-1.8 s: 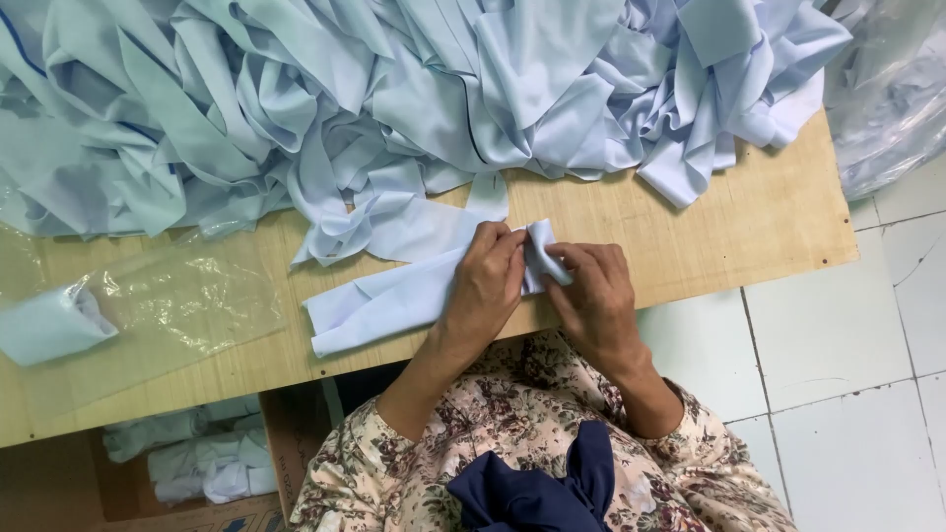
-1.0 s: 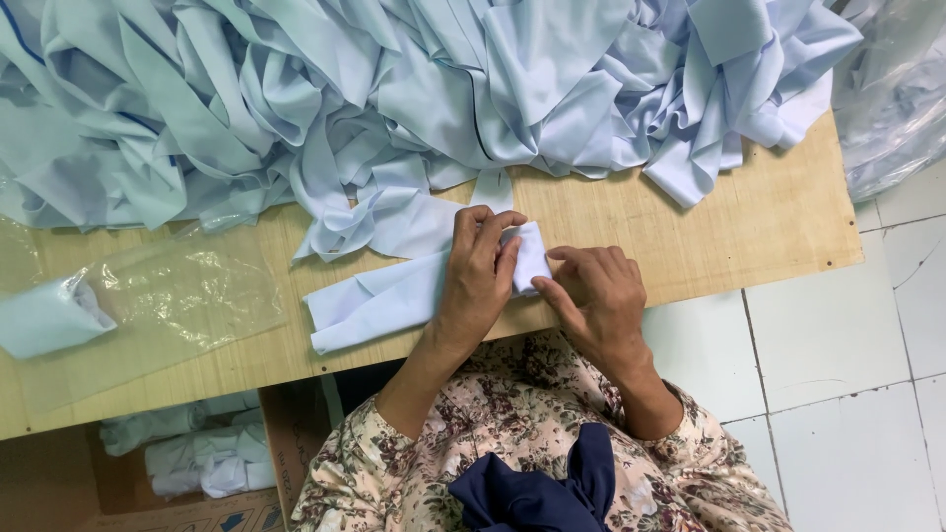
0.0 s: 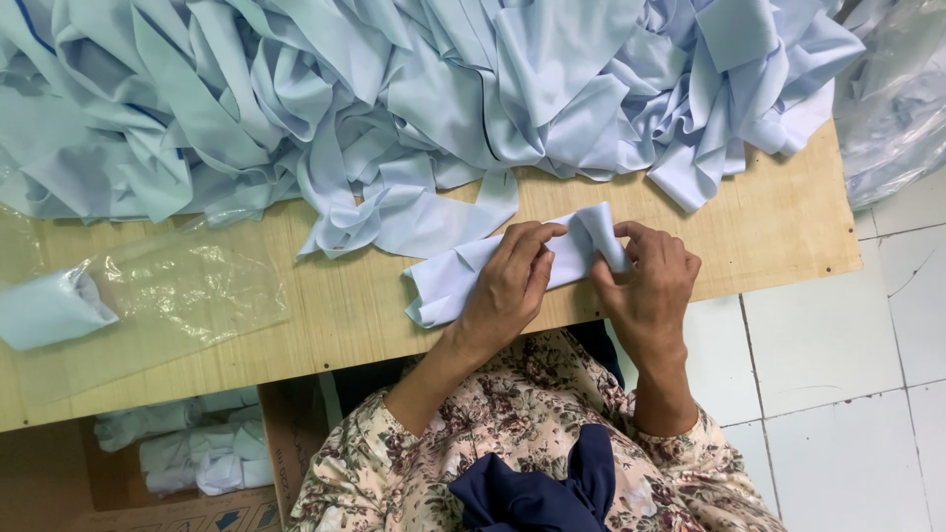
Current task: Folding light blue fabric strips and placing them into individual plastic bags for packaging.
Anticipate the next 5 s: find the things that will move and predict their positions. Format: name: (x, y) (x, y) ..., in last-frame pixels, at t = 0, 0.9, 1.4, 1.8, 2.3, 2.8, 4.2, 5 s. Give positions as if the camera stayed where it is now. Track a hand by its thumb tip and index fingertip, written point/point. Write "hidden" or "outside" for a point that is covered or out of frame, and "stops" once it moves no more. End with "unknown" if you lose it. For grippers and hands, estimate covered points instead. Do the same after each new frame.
light blue fabric strip: (510, 263) (493, 269) (541, 256) (536, 259) (524, 259) (516, 261) (533, 245) (511, 251)
left hand: (547, 251)/(563, 226) (541, 247)/(557, 227) (526, 238)/(539, 214) (526, 237)/(533, 211) (489, 236)/(499, 212) (467, 261)/(481, 248) (493, 278)/(521, 257) (493, 288)/(506, 272)
right hand: (604, 255)/(621, 231) (561, 265)/(568, 236) (576, 256)/(587, 203) (559, 259)/(550, 212) (537, 266)/(572, 205) (539, 255)/(558, 206) (554, 246)/(549, 232) (527, 253)/(508, 232)

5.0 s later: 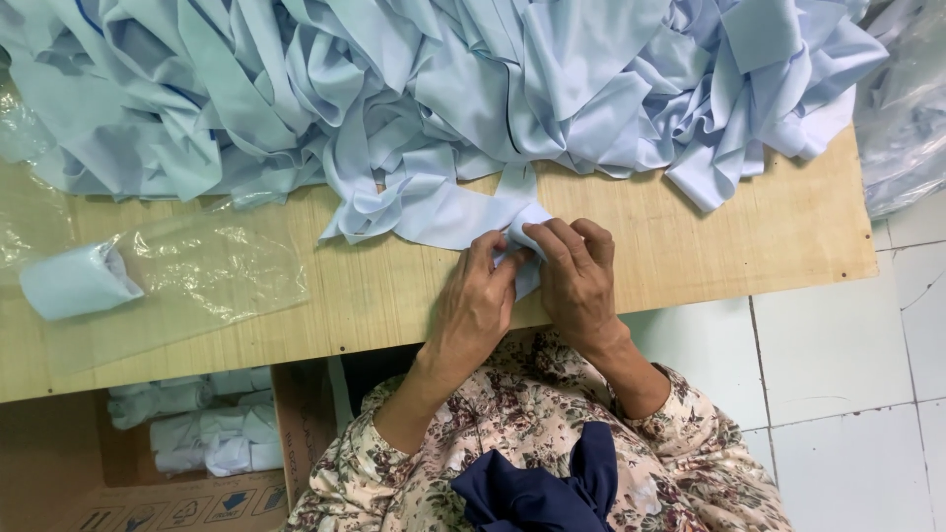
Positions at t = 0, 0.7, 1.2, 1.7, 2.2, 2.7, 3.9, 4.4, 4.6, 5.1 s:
light blue fabric strip: (528, 241) (521, 260) (497, 264) (504, 280) (496, 286) (404, 294) (373, 224) (350, 234) (345, 244) (336, 251)
clear plastic bag: (174, 275) (174, 275) (174, 275) (174, 275) (174, 275) (174, 275) (230, 281) (221, 296) (239, 295) (249, 307)
light blue fabric roll: (78, 281) (78, 281) (78, 281) (78, 281) (78, 281) (78, 281) (78, 281) (78, 281) (157, 305) (170, 321)
left hand: (509, 277)/(522, 262) (505, 282)/(497, 270) (504, 301)/(477, 253) (488, 301)/(489, 290) (492, 315)/(483, 292) (397, 327)/(374, 292) (320, 266)/(317, 262) (317, 270)/(313, 267) (339, 263)/(332, 263) (362, 285)/(355, 274)
right hand: (544, 244)/(526, 222) (536, 265)/(555, 207) (509, 268)/(507, 234) (507, 312)/(510, 253) (505, 312)/(493, 260) (426, 314)/(386, 267) (387, 234)/(350, 191) (349, 254)/(336, 207) (352, 260)/(333, 222) (366, 259)/(331, 225)

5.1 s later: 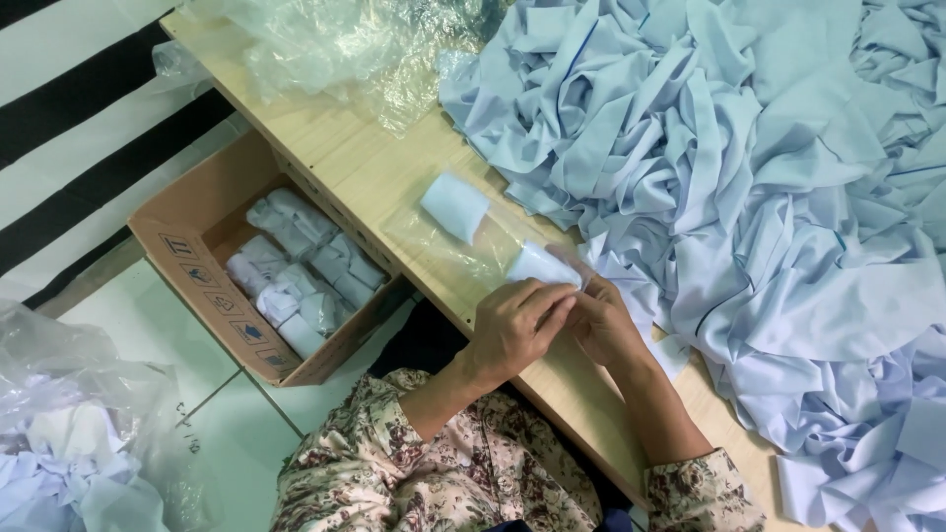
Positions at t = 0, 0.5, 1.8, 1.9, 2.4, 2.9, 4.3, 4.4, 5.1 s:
light blue fabric strip: (542, 269) (543, 262) (512, 292) (514, 297) (514, 283) (510, 279) (485, 266) (480, 262) (449, 238)
clear plastic bag: (488, 244) (500, 243) (499, 262) (502, 263) (505, 257) (503, 256) (487, 255) (487, 255) (477, 250)
light blue fabric roll: (455, 207) (465, 206) (479, 211) (484, 212) (492, 209) (488, 211) (466, 211) (467, 209) (467, 203)
left hand: (574, 299)/(578, 290) (555, 290)/(565, 278) (500, 329)/(521, 260) (504, 330)/(524, 267) (520, 310)/(538, 274) (521, 317)/(539, 294) stops
right hand: (557, 290)/(554, 254) (566, 307)/(566, 292) (521, 303)/(515, 278) (521, 319)/(517, 291) (522, 301)/(518, 273) (523, 296)/(517, 268) (507, 295)/(498, 271) (500, 292)/(491, 267) (477, 291)/(468, 268)

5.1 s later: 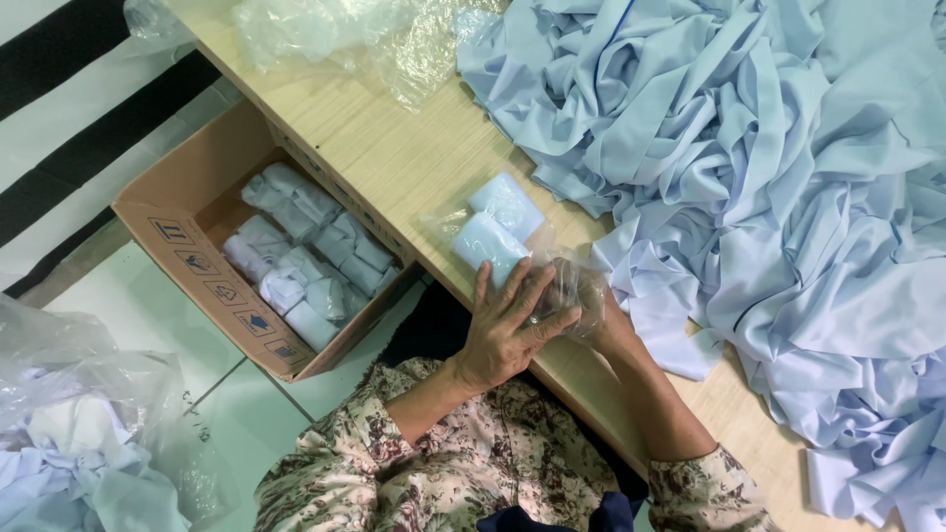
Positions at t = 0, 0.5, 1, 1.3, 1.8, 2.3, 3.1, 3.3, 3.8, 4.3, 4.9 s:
light blue fabric strip: (491, 248) (478, 234) (474, 204) (419, 143) (427, 152) stops
clear plastic bag: (517, 257) (524, 260) (537, 238) (485, 165) (485, 174) stops
light blue fabric roll: (507, 205) (513, 206) (504, 175) (440, 109) (442, 120) stops
light blue fabric piece with dark thread: hidden hidden hidden hidden hidden (918, 157) (865, 201) (867, 231) (887, 328) (861, 416) (872, 459)
left hand: (556, 320)/(581, 310) (539, 309)/(562, 273) (587, 270)/(570, 216) (538, 192)/(529, 142) (769, 299)/(805, 278) (783, 274)/(806, 254) (783, 281)/(785, 269) (783, 277)/(786, 263) (818, 273)/(834, 271) (859, 291)/(875, 285) (803, 334)/(837, 346)
right hand: (519, 304)/(505, 276) (530, 298)/(517, 270) (673, 307)/(668, 263) (783, 329)/(764, 298) (832, 322)/(874, 284) outside (840, 306)/(847, 282) (909, 361)/(903, 331) (902, 447)/(910, 409) (848, 518)/(826, 512) outside

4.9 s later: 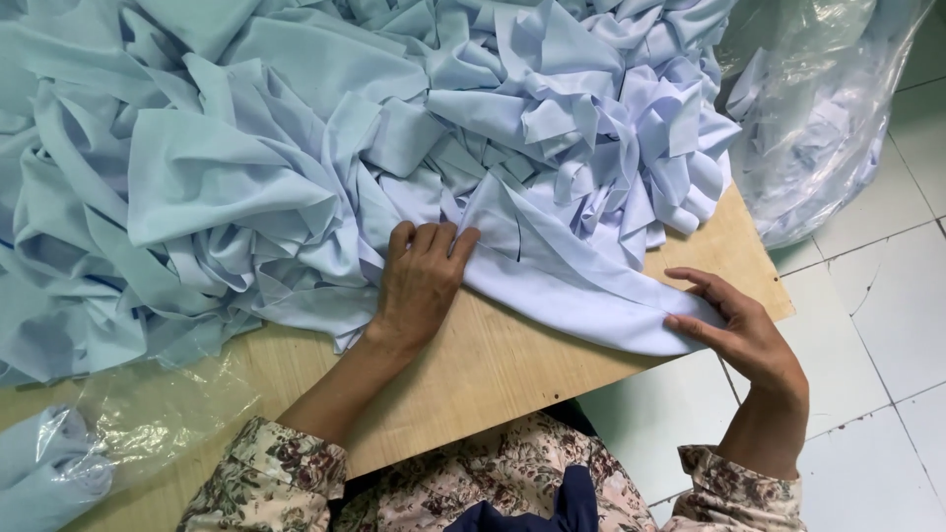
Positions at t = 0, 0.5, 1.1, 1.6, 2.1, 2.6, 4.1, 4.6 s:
light blue fabric piece with dark thread: (569, 281) (553, 323) (522, 333) (494, 338) (500, 343) (499, 341) (492, 355) (491, 358)
left hand: (451, 245)/(472, 231) (430, 382)/(441, 358) (429, 307)/(438, 276) (381, 327)/(392, 309) (382, 335)/(386, 308) (403, 360)/(389, 330) (362, 402)/(359, 377) (361, 339)/(352, 310)
right hand: (672, 323)/(668, 279) (682, 267)/(682, 244) (623, 288)/(621, 276) (600, 277)/(593, 267) (625, 392)/(627, 380) (594, 341)/(571, 302) (590, 304)/(586, 276) (584, 288)/(586, 277)

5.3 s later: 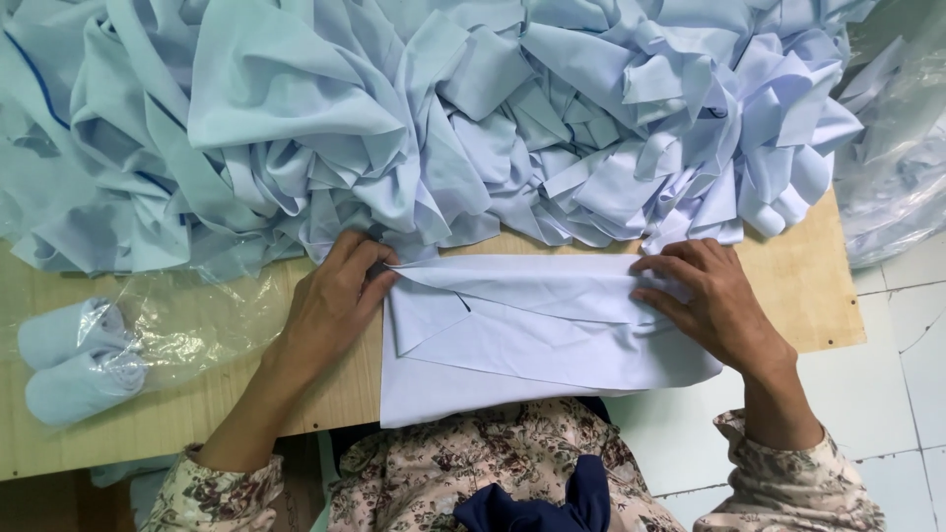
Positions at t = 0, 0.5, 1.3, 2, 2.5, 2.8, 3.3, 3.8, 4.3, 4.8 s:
light blue fabric piece with dark thread: (540, 331) (539, 341) (551, 319) (559, 320) (559, 333) (558, 323) (554, 325) stops
left hand: (393, 275)/(390, 262) (381, 323)/(389, 316) (401, 252)/(391, 245) (449, 415)/(457, 381) (430, 405)/(436, 395) (425, 391)/(437, 381) (428, 307)/(433, 295) (427, 267)/(426, 255) (420, 267)/(420, 248) (417, 271)/(414, 259)
right hand: (639, 297)/(638, 265) (635, 286)/(625, 262) (653, 248)/(656, 240) (636, 370)/(635, 336) (678, 374)/(668, 363) (675, 371)/(665, 356) (660, 313)/(665, 298) (661, 284)/(668, 278) (665, 307)/(668, 293) (631, 299)/(641, 272)

